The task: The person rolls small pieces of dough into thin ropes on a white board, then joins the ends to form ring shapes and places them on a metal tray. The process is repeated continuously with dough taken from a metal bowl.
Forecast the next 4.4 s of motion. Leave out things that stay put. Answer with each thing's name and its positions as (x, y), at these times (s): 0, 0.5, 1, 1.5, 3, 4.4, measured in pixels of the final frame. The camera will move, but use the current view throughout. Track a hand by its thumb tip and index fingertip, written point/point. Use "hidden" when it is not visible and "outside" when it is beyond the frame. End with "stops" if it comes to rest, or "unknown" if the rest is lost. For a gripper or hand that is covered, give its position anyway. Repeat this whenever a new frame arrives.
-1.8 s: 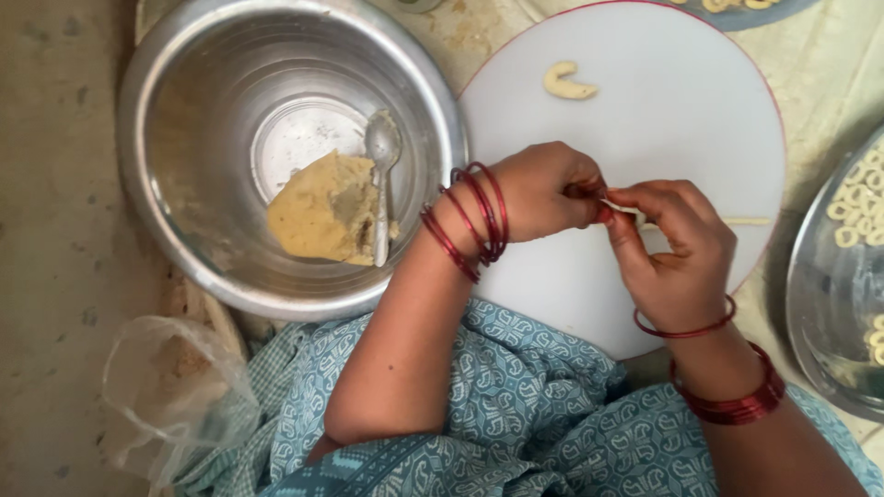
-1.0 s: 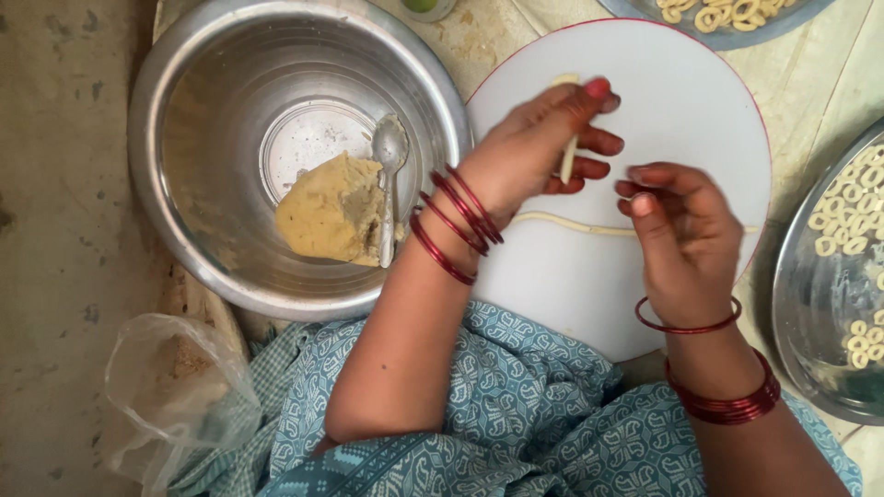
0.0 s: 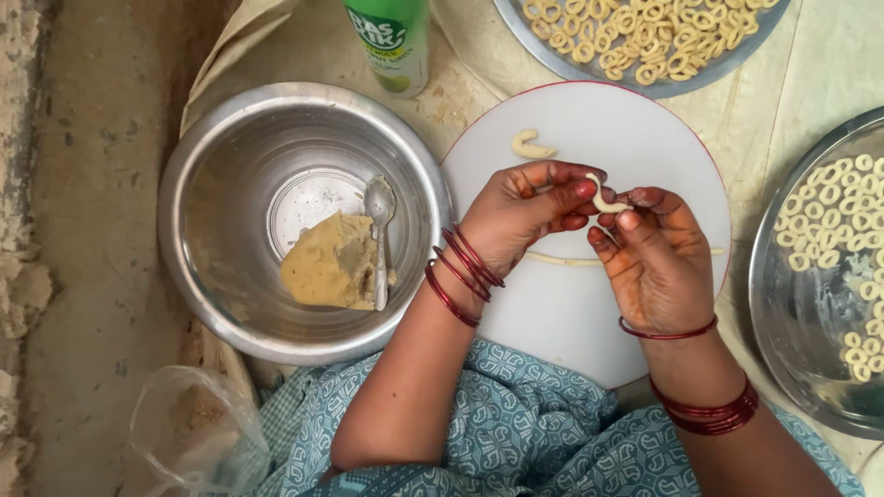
short dough strip shaped into a ring: (602, 200) (622, 206) (617, 208) (616, 214) (617, 214) (617, 203)
left hand: (583, 188)/(597, 179) (593, 210)/(604, 195) (590, 199)/(600, 175) (597, 213)/(608, 198) (596, 216)/(601, 195) (591, 203)/(587, 192)
right hand: (629, 218)/(638, 197) (637, 213)/(657, 189) (648, 213)/(671, 204) (632, 220)/(655, 187) (631, 215)/(655, 196) (633, 213)/(660, 183)

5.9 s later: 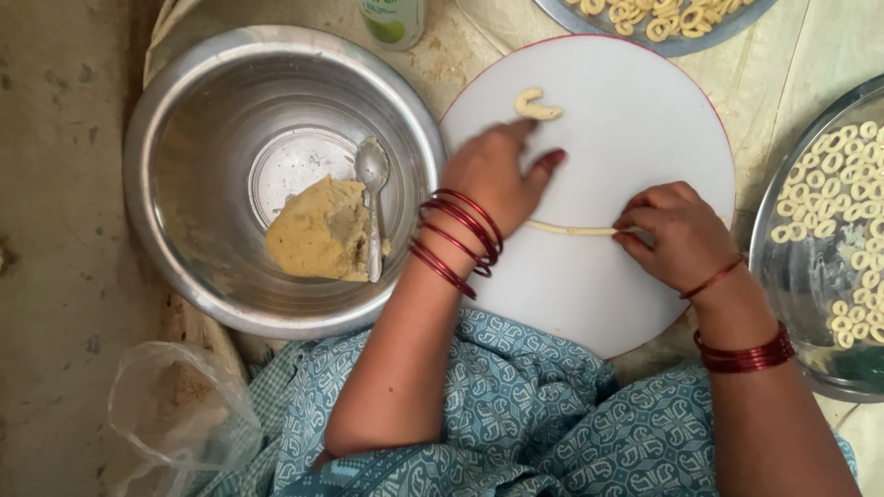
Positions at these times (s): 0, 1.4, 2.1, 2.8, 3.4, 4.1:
long thin dough rope: (583, 231) (583, 198) (528, 258) (510, 236) (523, 263) (579, 227)
short tapered dough strip: hidden (519, 109) (492, 77) (505, 56) (531, 81) hidden
left hand: (559, 161)/(533, 130) (493, 67)/(532, 70) (487, 69)/(513, 66) (497, 72)/(518, 71) (528, 95)/(538, 94) (513, 88)/(505, 79)
right hand: (618, 240)/(619, 226) (636, 199)/(627, 175) (586, 274)/(585, 253) (534, 207)/(589, 156) (557, 258)/(577, 197) (511, 170)/(573, 115)

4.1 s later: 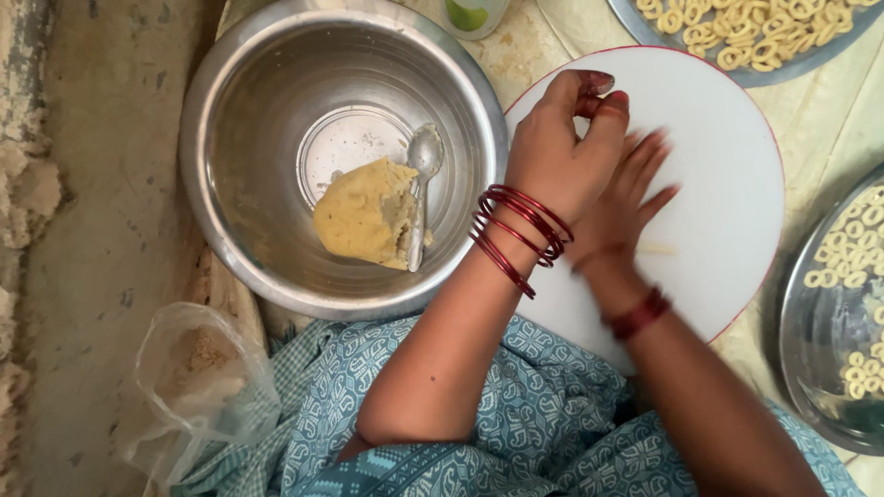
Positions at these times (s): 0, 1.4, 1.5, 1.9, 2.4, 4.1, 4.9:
long thin dough rope: (649, 248) (624, 227) (624, 227) (587, 268) (627, 208) (627, 208) hidden
left hand: (618, 97)/(602, 85) (614, 96)/(597, 75) (616, 93)/(596, 75) (618, 92)/(599, 75) (622, 91)/(600, 71) (632, 95)/(614, 75) (642, 93)/(626, 78)
right hand: (564, 178)/(640, 132) (703, 100)/(769, 87) (687, 125)/(751, 95) (603, 287)/(641, 237) (673, 92)/(737, 43) (716, 256)/(760, 219) (646, 197)/(698, 141)

